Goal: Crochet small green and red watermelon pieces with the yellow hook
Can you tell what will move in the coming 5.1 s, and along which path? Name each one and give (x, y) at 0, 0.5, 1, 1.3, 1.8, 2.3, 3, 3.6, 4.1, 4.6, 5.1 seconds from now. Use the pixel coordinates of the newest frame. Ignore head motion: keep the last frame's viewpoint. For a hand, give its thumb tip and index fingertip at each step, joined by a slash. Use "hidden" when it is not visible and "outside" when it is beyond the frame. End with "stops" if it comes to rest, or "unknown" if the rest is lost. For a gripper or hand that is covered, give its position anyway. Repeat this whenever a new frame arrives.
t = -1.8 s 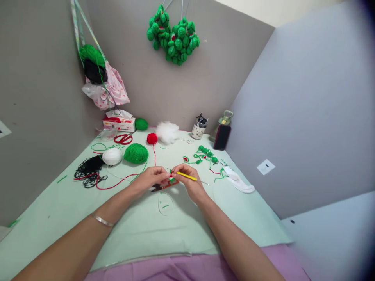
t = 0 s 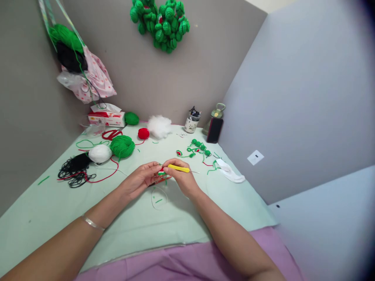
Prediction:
yellow crochet hook: (179, 169) (179, 168) (181, 168) (181, 166) (179, 167) (182, 168) (182, 167) (179, 171) (187, 171) (185, 170) (193, 187)
crocheted watermelon piece with green yarn tail: (162, 172) (163, 172) (167, 174) (168, 172) (166, 175) (171, 175) (170, 175) (167, 182) (176, 184) (169, 182) (163, 187)
left hand: (162, 167)/(161, 169) (163, 167)/(163, 172) (162, 169)/(161, 173) (162, 167)/(157, 170) (160, 171)/(160, 170) (157, 169)/(157, 173) (159, 167)/(161, 167) (159, 170)/(161, 172) (148, 155)/(147, 156) (155, 157)/(172, 168) (124, 167)/(144, 189)
right hand: (164, 169)/(164, 167) (164, 169)/(165, 167) (169, 170)/(170, 169) (169, 169)/(170, 167) (168, 171)/(168, 169) (172, 171)/(173, 170) (172, 172)/(172, 170) (169, 177)/(169, 176) (175, 178)/(176, 178) (171, 177)/(172, 175) (169, 183)/(170, 183)

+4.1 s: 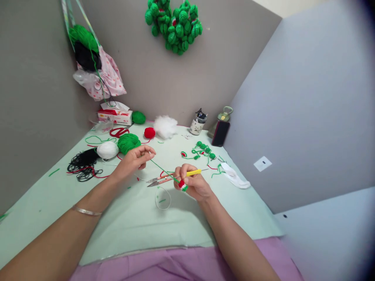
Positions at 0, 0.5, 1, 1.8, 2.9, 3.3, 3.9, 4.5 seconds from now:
yellow crochet hook: (194, 173) (192, 172) (200, 189) (195, 190) (180, 206) (191, 189) (189, 186) (192, 195)
crocheted watermelon piece with green yarn tail: (182, 185) (176, 182) (172, 187) (172, 181) (167, 181) (169, 181) stops
left hand: (155, 155)/(154, 155) (164, 157)/(179, 169) (137, 164)/(153, 187) (168, 180)/(165, 185) (170, 181)/(171, 184) (169, 182)/(170, 185) (166, 175)/(172, 183) (172, 186)/(170, 185)
right hand: (183, 179)/(183, 179) (178, 178)/(179, 176) (176, 183)/(178, 183) (176, 180)/(176, 180) (173, 188)/(169, 184) (173, 182)/(174, 178) (174, 180)/(174, 180) (173, 185)/(175, 182)

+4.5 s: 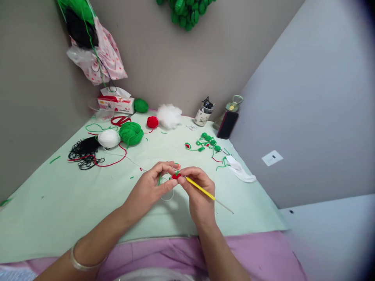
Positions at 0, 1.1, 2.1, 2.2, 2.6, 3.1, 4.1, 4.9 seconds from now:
yellow crochet hook: (200, 189) (205, 202) (206, 227) (199, 235) (205, 227) (213, 217) (207, 227) (203, 225)
left hand: (178, 179)/(175, 178) (173, 178)/(178, 175) (179, 181)/(178, 180) (177, 179)/(176, 178) (176, 177)/(175, 178) (171, 178)/(174, 179) (179, 180)/(177, 178) (171, 178)/(174, 176)
right hand: (179, 178)/(181, 175) (185, 186)/(184, 181) (183, 198)/(178, 193) (179, 201)/(173, 196) (184, 200)/(178, 191) (186, 197)/(179, 191) (184, 197)/(177, 191) (189, 199)/(176, 188)

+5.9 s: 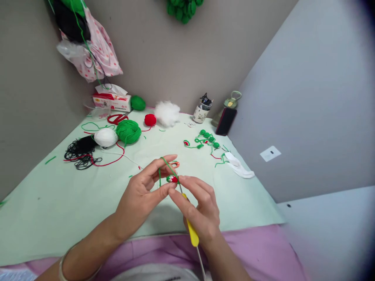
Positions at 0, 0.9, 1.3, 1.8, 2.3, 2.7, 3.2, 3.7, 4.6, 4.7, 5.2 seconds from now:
yellow crochet hook: (190, 226) (191, 234) (192, 232) (196, 231) (218, 220) (219, 180) (217, 181) (223, 195) (198, 171) (205, 171) (221, 206)
crocheted watermelon piece with green yarn tail: (173, 180) (178, 188) (179, 188) (179, 185) (176, 178) (179, 182) (176, 183) (173, 183) (175, 190) (175, 189) (176, 183)
left hand: (175, 182)/(174, 157) (177, 191)/(181, 168) (174, 192)/(178, 171) (175, 189)/(177, 163) (171, 183)/(172, 163) (172, 185)/(177, 166) (169, 181)/(181, 171) (171, 183)/(180, 167) (177, 189)/(182, 171) (176, 187)/(181, 170) (178, 180)/(177, 159)
right hand: (181, 196)/(169, 192) (180, 204)/(170, 206) (176, 205)/(172, 206) (184, 205)/(173, 206) (195, 201)/(184, 188) (206, 178)/(194, 177) (203, 176)/(194, 177) (199, 188)/(190, 183) (192, 169)/(185, 178) (196, 170)/(189, 178) (195, 193)/(186, 185)

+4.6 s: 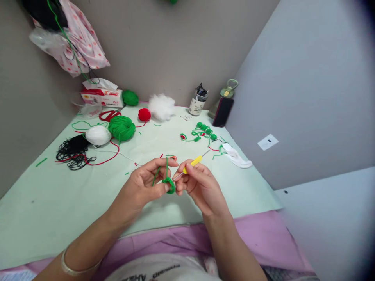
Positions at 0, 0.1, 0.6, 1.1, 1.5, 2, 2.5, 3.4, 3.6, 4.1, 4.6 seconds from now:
yellow crochet hook: (193, 164) (200, 164) (216, 199) (204, 212) (201, 213) (203, 234) (214, 230) (218, 223) (222, 221) (206, 231) (213, 220)
crocheted watermelon piece with green yarn tail: (169, 185) (170, 184) (170, 178) (175, 187) (173, 183) (169, 176) (168, 176) (166, 177) (167, 176) (165, 175) (166, 173)
left hand: (171, 184)/(177, 165) (171, 182)/(176, 164) (172, 175)/(171, 154) (175, 181)/(176, 158) (177, 183)/(176, 158) (169, 177)/(163, 153) (164, 180)/(160, 155) (162, 179)/(161, 161) (161, 180)/(163, 165) (163, 180)/(163, 169) (160, 178)/(164, 169)
right hand: (187, 162)/(180, 173) (191, 164)/(184, 172) (190, 187)/(180, 180) (182, 188)/(176, 182) (182, 190)/(177, 183) (180, 199)/(176, 194) (190, 206)/(177, 195) (188, 200)/(175, 201) (191, 200)/(178, 198) (179, 198)/(169, 199) (187, 194)/(174, 196)

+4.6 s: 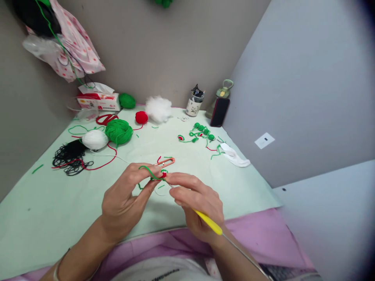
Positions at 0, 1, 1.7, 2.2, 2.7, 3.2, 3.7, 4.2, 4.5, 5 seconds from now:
yellow crochet hook: (207, 221) (179, 232) (190, 231) (191, 241) (185, 245) (179, 237) (188, 230) (211, 218) (212, 197) (210, 179)
crocheted watermelon piece with green yarn tail: (161, 176) (163, 176) (161, 180) (159, 179) (162, 180) (162, 181) (165, 186) (161, 185) (161, 188) (165, 191)
left hand: (156, 181)/(159, 171) (163, 177)/(161, 165) (163, 181)/(158, 157) (156, 184)/(156, 163) (161, 182)/(156, 163) (164, 183)/(159, 163) (167, 188)/(172, 162) (164, 184)/(165, 155) (160, 188)/(168, 163) (167, 190)/(169, 164)
right hand: (182, 196)/(169, 198) (167, 199)/(159, 206) (171, 194)/(164, 197) (171, 201)/(159, 207) (169, 202)/(160, 211) (166, 199)/(159, 208) (172, 199)/(162, 206) (185, 201)/(173, 197) (191, 194)/(180, 191) (196, 179)/(187, 181)

